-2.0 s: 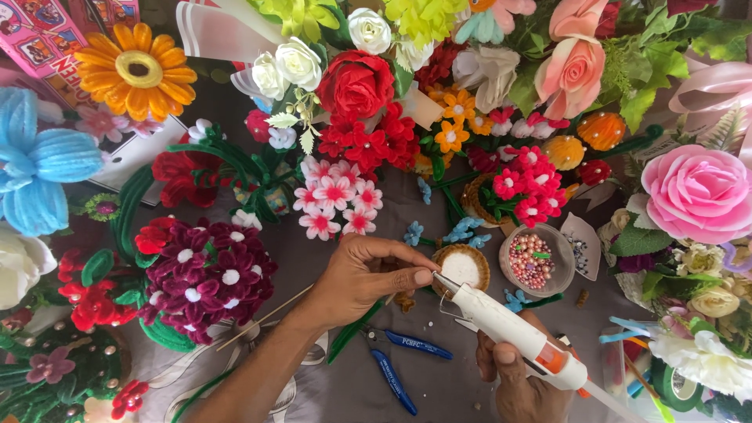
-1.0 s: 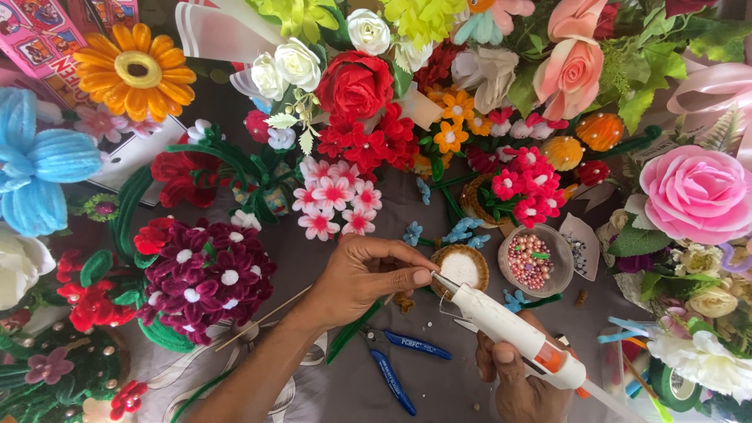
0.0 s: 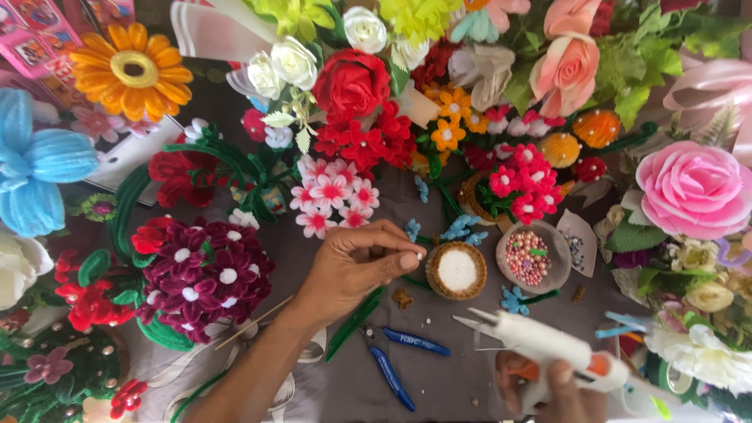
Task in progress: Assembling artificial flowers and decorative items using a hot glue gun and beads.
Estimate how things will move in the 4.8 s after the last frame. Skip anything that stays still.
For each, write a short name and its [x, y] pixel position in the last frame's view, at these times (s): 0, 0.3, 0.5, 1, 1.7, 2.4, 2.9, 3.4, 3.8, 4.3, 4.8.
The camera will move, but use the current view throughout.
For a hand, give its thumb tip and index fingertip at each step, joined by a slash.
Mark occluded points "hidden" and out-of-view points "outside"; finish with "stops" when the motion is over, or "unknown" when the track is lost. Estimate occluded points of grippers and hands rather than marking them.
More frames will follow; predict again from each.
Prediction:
white hot glue gun: [555, 350] [507, 344] [495, 342] [511, 344] [501, 345] [503, 359] stops
tan pipe-cleaner pot with white filling: [456, 270] [456, 270] [456, 270] [456, 270] [456, 270] [456, 270] [451, 275] [476, 270] [465, 267] [473, 270] [468, 273]
small googly eye: [419, 255] [416, 268] [418, 269] [422, 273] [431, 279] [433, 280] [431, 280] [433, 292] [434, 285] [427, 282] hidden
left hand: [410, 262]/[421, 247] [408, 272]/[417, 259] [410, 273]/[421, 262] [415, 278]/[424, 263] [424, 282]/[434, 273] [427, 284]/[436, 277] [427, 284]/[430, 275] [434, 295]/[442, 280] [429, 290]/[440, 280] [420, 287]/[432, 272] [435, 302]/[443, 291]
right hand: [558, 363]/[512, 372] [486, 345]/[474, 394] [478, 340]/[464, 370] [498, 341]/[482, 357] [491, 364]/[536, 405] [490, 334]/[489, 278] [460, 312]/[436, 247] [477, 297]/[479, 237] [457, 312]/[464, 229] [455, 298]/[473, 243] [453, 298]/[462, 244]

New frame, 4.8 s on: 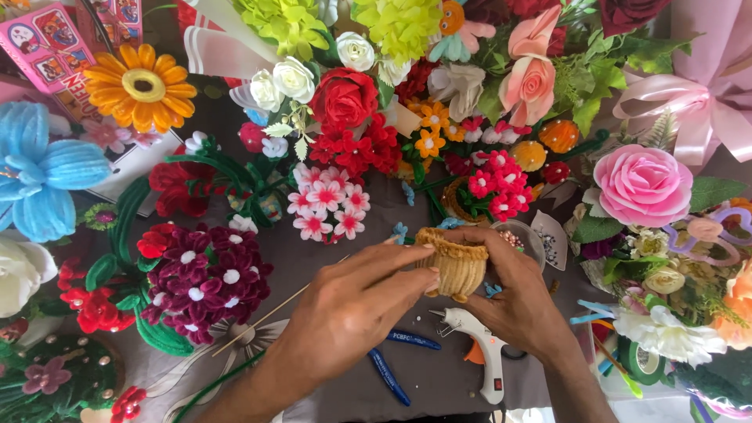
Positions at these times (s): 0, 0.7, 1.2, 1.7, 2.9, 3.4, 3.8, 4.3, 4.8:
left hand: [424, 286]/[431, 275] [425, 282]/[440, 272] [429, 281]/[441, 267] [426, 277]/[440, 263] [439, 279]/[443, 265] [444, 280]/[445, 267] [440, 274]/[443, 268] [449, 286]/[447, 267] [429, 244]/[416, 200]

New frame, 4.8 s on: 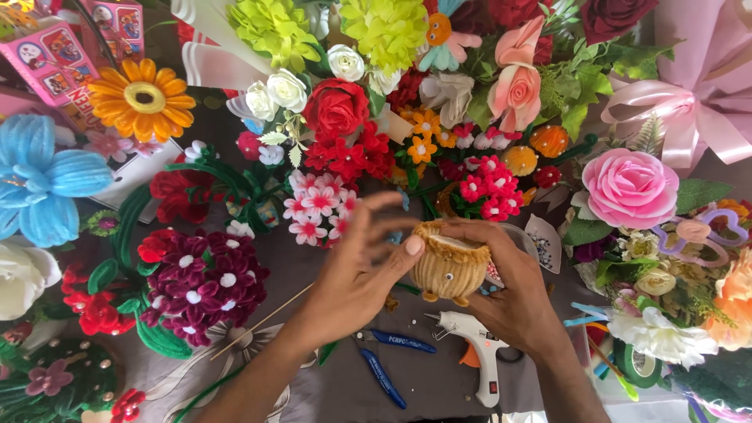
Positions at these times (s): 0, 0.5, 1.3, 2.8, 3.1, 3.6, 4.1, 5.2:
tan pipe-cleaner pot with white filling: [449, 263] [428, 241] [429, 243] [427, 245] [431, 246] [431, 246] [429, 247] [456, 267]
small googly eye: [449, 277] [424, 254] hidden hidden hidden hidden hidden hidden
left hand: [417, 244]/[406, 202] [406, 227]/[434, 221] [412, 237]/[431, 221] [411, 236]/[429, 223] [413, 240]/[432, 223] [413, 240]/[431, 226] [412, 238]/[432, 224] [428, 278]/[412, 245]
right hand: [441, 285]/[448, 231] [460, 280]/[465, 205] [432, 262]/[438, 208] [433, 261]/[435, 208] [439, 259]/[438, 210] [432, 260]/[435, 210] [434, 260]/[437, 208] [451, 297]/[466, 238]

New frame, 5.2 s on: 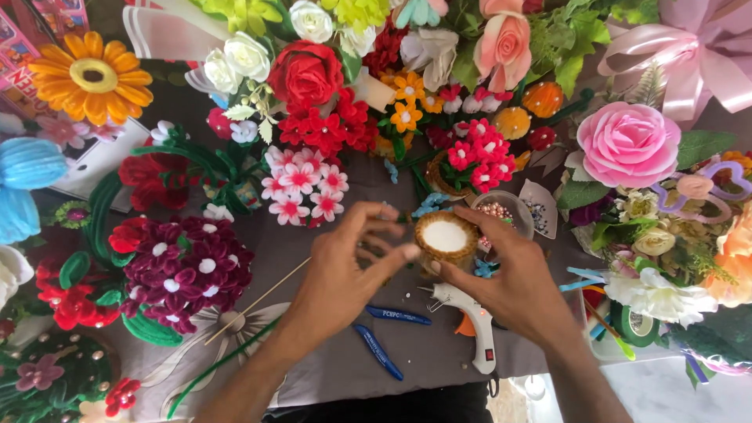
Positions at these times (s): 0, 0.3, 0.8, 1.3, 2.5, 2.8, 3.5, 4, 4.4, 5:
white hot glue gun: [474, 311] [474, 311] [474, 311] [474, 311] [474, 311] [474, 311] [474, 311] [472, 305] [509, 320] [486, 291]
tan pipe-cleaner pot with white filling: [445, 240] [437, 240] [422, 235] stops
small googly eye: [408, 296] hidden hidden hidden [414, 253] [411, 249] [411, 255] [409, 257] [404, 251] [404, 249]
left hand: [413, 253]/[398, 220] [407, 297]/[400, 290] [406, 297]/[396, 305] [399, 274]/[403, 269] [406, 255]/[413, 252] [405, 251]/[411, 245] [407, 256]/[415, 264] [404, 258]/[413, 259] [398, 251]/[408, 253] [398, 250]/[407, 250]
right hand: [441, 271]/[455, 209] [430, 263]/[452, 216] [418, 262]/[438, 215] [432, 257]/[440, 221] [416, 267]/[418, 259] [416, 271]/[415, 253] [483, 318]/[500, 310] [470, 342]/[485, 337] [483, 355]/[477, 359] [479, 304]/[462, 281]

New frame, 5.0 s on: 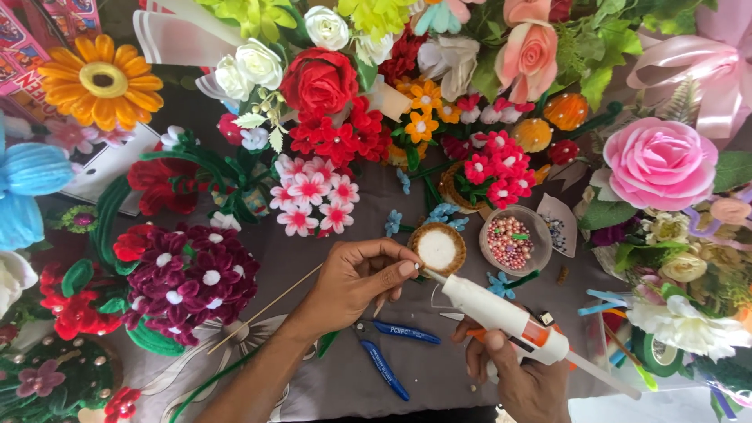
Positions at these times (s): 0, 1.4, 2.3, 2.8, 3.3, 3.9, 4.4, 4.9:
small googly eye: [417, 266] [417, 269] [418, 268] [418, 268] [418, 270] [419, 269] [418, 269] [401, 260]
left hand: [411, 267]/[420, 267] [413, 270]/[418, 271] [413, 270]/[419, 270] [414, 271]/[419, 271] [414, 269]/[419, 271] [413, 270]/[420, 270] [414, 269]/[419, 270] [393, 263]/[402, 261]
right hand: [495, 327]/[476, 300] [484, 326]/[477, 322] [484, 327]/[470, 302] [482, 325]/[469, 317] [483, 325]/[469, 321] [483, 325]/[469, 311] [484, 327]/[469, 322] [473, 324]/[461, 364]

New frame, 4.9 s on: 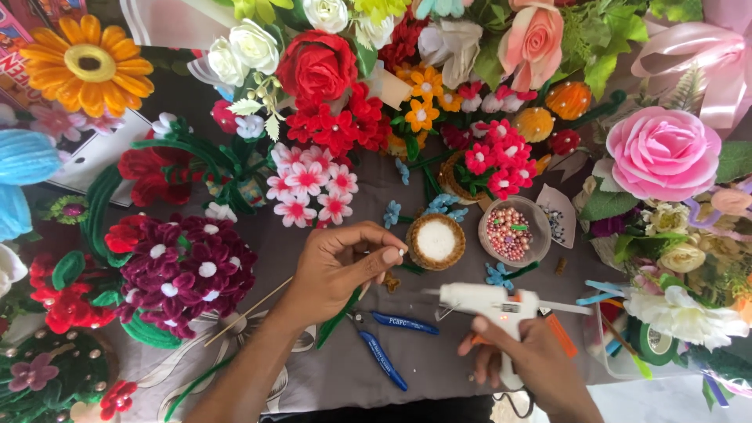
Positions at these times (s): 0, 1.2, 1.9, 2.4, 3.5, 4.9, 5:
white hot glue gun: [496, 308] [482, 317] [480, 333] stops
tan pipe-cleaner pot with white filling: [436, 241] [436, 241] [431, 243] [432, 256] [436, 242] [434, 247] [430, 246]
small googly eye: [402, 251] [409, 259] [399, 256] hidden hidden [443, 262] [438, 260]
left hand: [394, 254]/[403, 252] [403, 261]/[413, 261] [391, 259]/[397, 257] [416, 299]/[419, 286] [416, 278]/[425, 260] [390, 228]/[406, 200] [392, 227]/[418, 207]
right hand: [472, 315]/[460, 355] [475, 323]/[513, 349] [421, 286]/[431, 210] [440, 282]/[433, 217] [435, 269]/[438, 206] [447, 275]/[448, 210] [442, 274]/[442, 210]

